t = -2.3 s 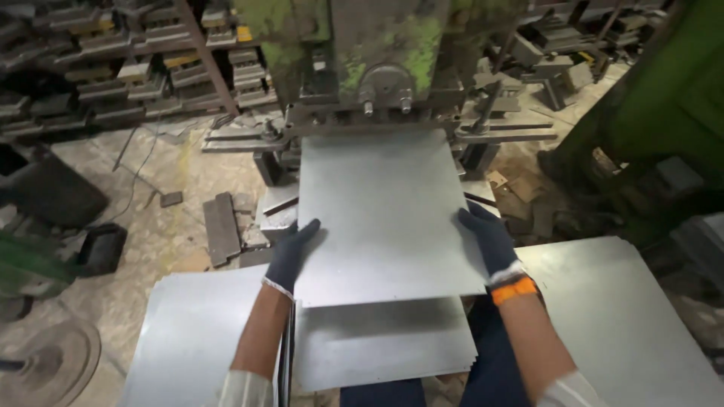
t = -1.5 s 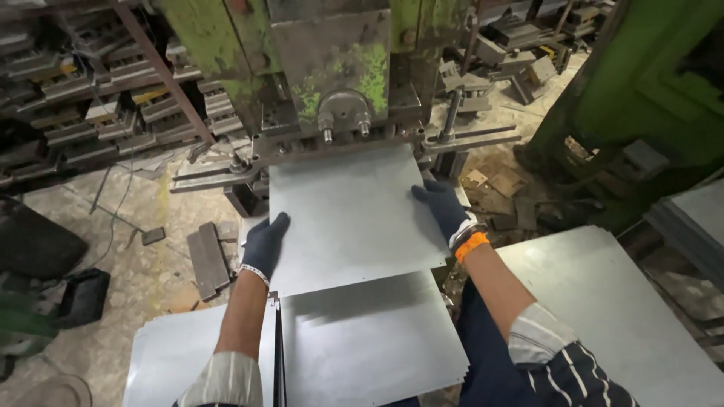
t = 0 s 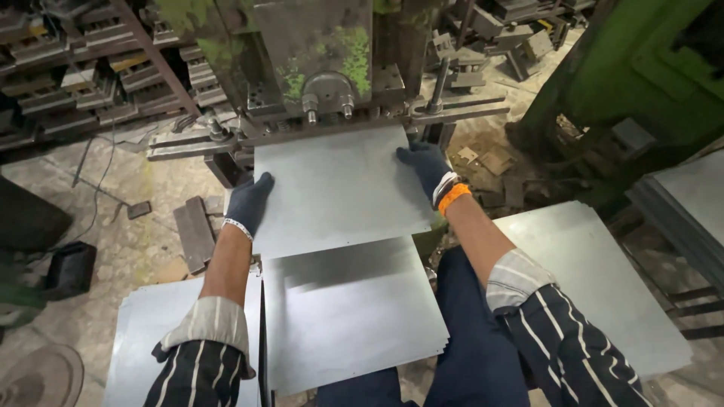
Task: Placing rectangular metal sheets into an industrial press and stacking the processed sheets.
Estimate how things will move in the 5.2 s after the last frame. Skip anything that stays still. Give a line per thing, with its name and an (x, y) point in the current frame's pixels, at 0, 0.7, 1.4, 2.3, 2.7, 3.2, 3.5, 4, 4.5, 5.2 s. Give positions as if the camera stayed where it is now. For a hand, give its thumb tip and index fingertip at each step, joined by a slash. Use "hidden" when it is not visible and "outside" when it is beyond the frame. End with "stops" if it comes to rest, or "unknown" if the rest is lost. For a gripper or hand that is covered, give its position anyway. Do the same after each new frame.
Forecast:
notched rectangular metal sheet: (337, 175) (343, 233) (354, 268) (360, 269) (352, 277) (359, 282) stops
notched rectangular metal sheet: (170, 339) (170, 339) (170, 339) (170, 339) (170, 339) (170, 339) outside outside outside outside
left hand: (271, 172)/(264, 178) (278, 252)/(258, 238) (292, 289)/(271, 275) (301, 287)/(282, 263) (290, 281)/(280, 265) (87, 332)/(59, 323) (187, 397)/(159, 388) (198, 395)/(167, 386) (139, 375)/(104, 370) (163, 376)/(142, 369)
right hand: (393, 152)/(400, 148) (403, 224)/(413, 198) (404, 245)/(417, 234) (405, 256)/(418, 237) (391, 249)/(410, 219) (236, 368)/(230, 364) (256, 384)/(278, 383) (223, 389)/(253, 359) (249, 375)/(275, 351) (207, 380)/(226, 353)

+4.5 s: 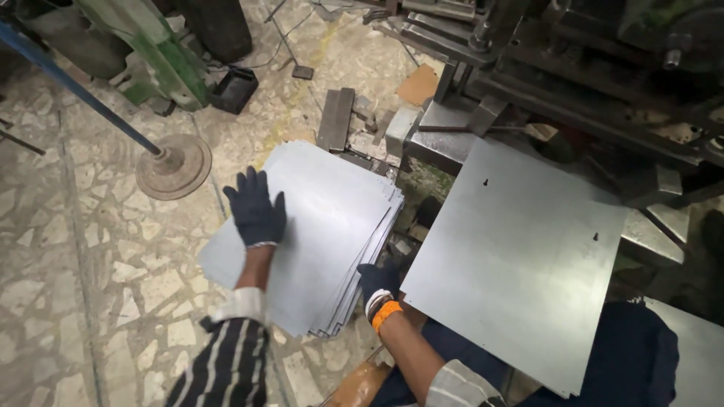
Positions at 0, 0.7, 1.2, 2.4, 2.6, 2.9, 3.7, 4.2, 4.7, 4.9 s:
notched rectangular metal sheet: (303, 232) (313, 234) (479, 220) (592, 143) (594, 145) (588, 146) (573, 149) (565, 208) (519, 251) (509, 254)
left hand: (286, 196)/(268, 175) (303, 210)/(286, 193) (391, 232)/(383, 217) (518, 119)/(495, 118) (521, 117)/(495, 118) (510, 108)/(496, 125) (511, 113)/(489, 122) (495, 182)/(471, 160) (446, 201)/(450, 186) (436, 203)/(435, 184)
right hand: (358, 256)/(381, 253) (344, 240)/(363, 228) (572, 261)/(582, 226) (673, 170)/(687, 165) (673, 170)/(687, 165) (672, 167)/(681, 165) (664, 165)/(667, 166) (650, 237)/(662, 226) (620, 264)/(621, 262) (557, 244)/(558, 239)

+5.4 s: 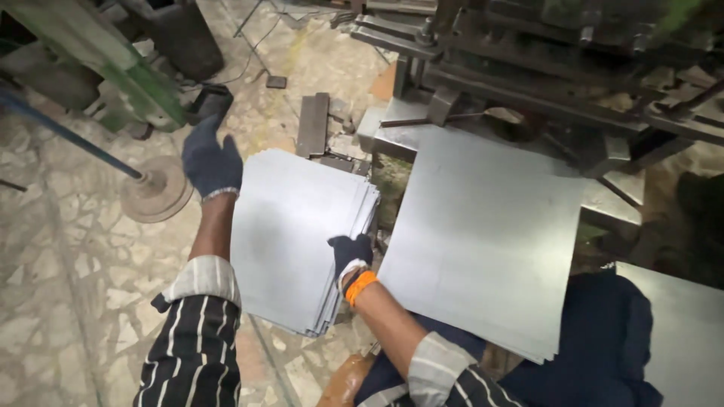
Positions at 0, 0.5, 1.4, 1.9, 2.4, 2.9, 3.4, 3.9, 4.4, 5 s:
notched rectangular metal sheet: (296, 235) (286, 237) (422, 228) (530, 166) (534, 112) (525, 107) (523, 109) (519, 109) (531, 104) (500, 199)
left hand: (234, 145)/(222, 125) (313, 243)/(286, 228) (346, 229)/(342, 221) (452, 166)/(432, 154) (457, 89)/(442, 92) (444, 84)/(439, 85) (447, 83)/(437, 89) (433, 84)/(435, 86) (478, 70)/(446, 82) (437, 179)/(412, 167)
right hand: (336, 244)/(338, 245) (333, 258)/(344, 260) (486, 232)/(499, 215) (605, 189)/(618, 183) (609, 124)/(618, 118) (603, 116)/(611, 110) (598, 118)/(604, 114) (601, 114)/(606, 112) (601, 109)/(606, 106) (580, 189)/(585, 187)

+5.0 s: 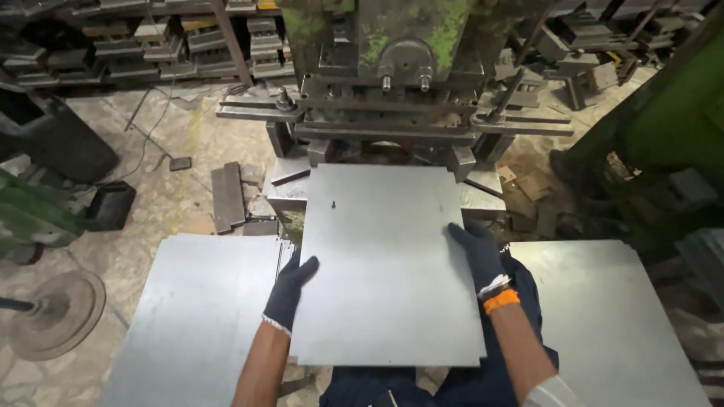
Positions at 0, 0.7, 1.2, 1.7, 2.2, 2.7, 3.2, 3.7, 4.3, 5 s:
notched rectangular metal sheet: (387, 258) (383, 279) stops
notched rectangular metal sheet: (199, 321) (199, 321) (201, 345) (212, 351) (264, 265) (394, 211) (397, 178) (396, 167) (395, 171) (392, 174)
left hand: (322, 259)/(303, 249) (221, 266)/(224, 256) (170, 307)/(133, 291) (227, 342)/(200, 329) (195, 301)/(180, 284) (335, 234)/(323, 217) (344, 178)/(333, 170) (351, 162)/(331, 160) (341, 166)/(326, 163) (339, 168)/(325, 165)
right hand: (448, 229)/(454, 224) (322, 267)/(327, 255) (264, 328)/(279, 330) (245, 350)/(276, 342) (303, 242)/(318, 246) (461, 203)/(467, 201) (458, 158)/(464, 158) (460, 152)/(465, 154) (458, 152)/(461, 154) (454, 152)/(457, 154)

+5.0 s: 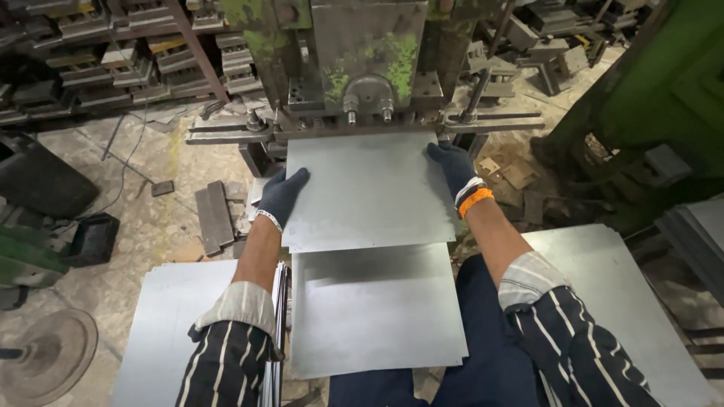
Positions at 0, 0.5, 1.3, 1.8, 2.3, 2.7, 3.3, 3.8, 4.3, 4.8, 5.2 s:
notched rectangular metal sheet: (366, 172) (371, 223) (380, 272) (376, 285) stops
notched rectangular metal sheet: (185, 341) (185, 341) (185, 341) (185, 341) (192, 367) (193, 373) (173, 386) (196, 373) (188, 384) (233, 332) (352, 259)
left hand: (310, 172)/(296, 169) (312, 235)/(293, 223) (341, 283)/(296, 255) (231, 282)/(215, 270) (154, 356)/(114, 352) (215, 391)/(184, 388) (132, 383)/(107, 363) (248, 376)/(213, 371) (201, 399)/(174, 393) (145, 386)/(163, 380) (283, 287)/(273, 271)
right hand: (427, 144)/(431, 145) (433, 210)/(445, 199) (418, 270)/(451, 259) (251, 312)/(266, 288) (255, 360)/(272, 361) (253, 392)/(261, 398) outside/(236, 406) (273, 401)/(280, 403) (254, 384)/(266, 378) (273, 319)/(282, 301) (420, 250)/(436, 235)

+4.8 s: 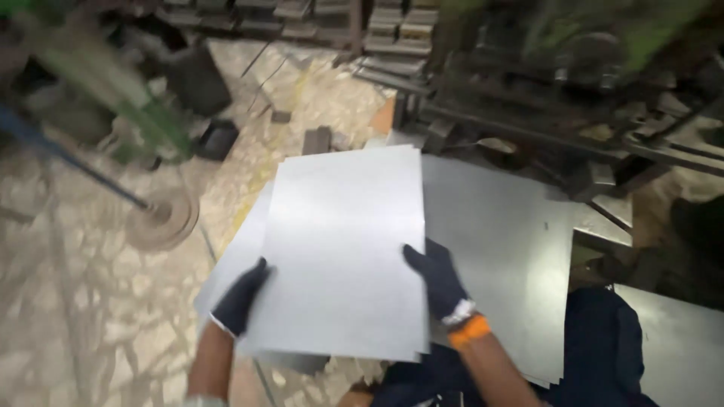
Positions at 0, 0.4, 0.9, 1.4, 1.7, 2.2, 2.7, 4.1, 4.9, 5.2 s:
notched rectangular metal sheet: (344, 249) (477, 226) (512, 167) (512, 152) (515, 153) (510, 151) (516, 164) (484, 248) (479, 244) (476, 244)
left hand: (259, 264)/(266, 266) (408, 226)/(395, 210) (453, 150)/(437, 142) (450, 130)/(436, 129) (456, 127)/(439, 129) (449, 123)/(434, 127) (458, 131)/(431, 127) (428, 243)/(401, 208) (421, 249)/(402, 215) (371, 220)/(356, 203)
right hand: (400, 248)/(404, 237) (561, 241)/(576, 236) (588, 172)/(595, 170) (581, 151)/(592, 151) (583, 152)/(595, 151) (578, 153)/(586, 152) (587, 161)/(595, 151) (524, 254)/(571, 235) (515, 256)/(556, 233) (404, 245)/(418, 217)

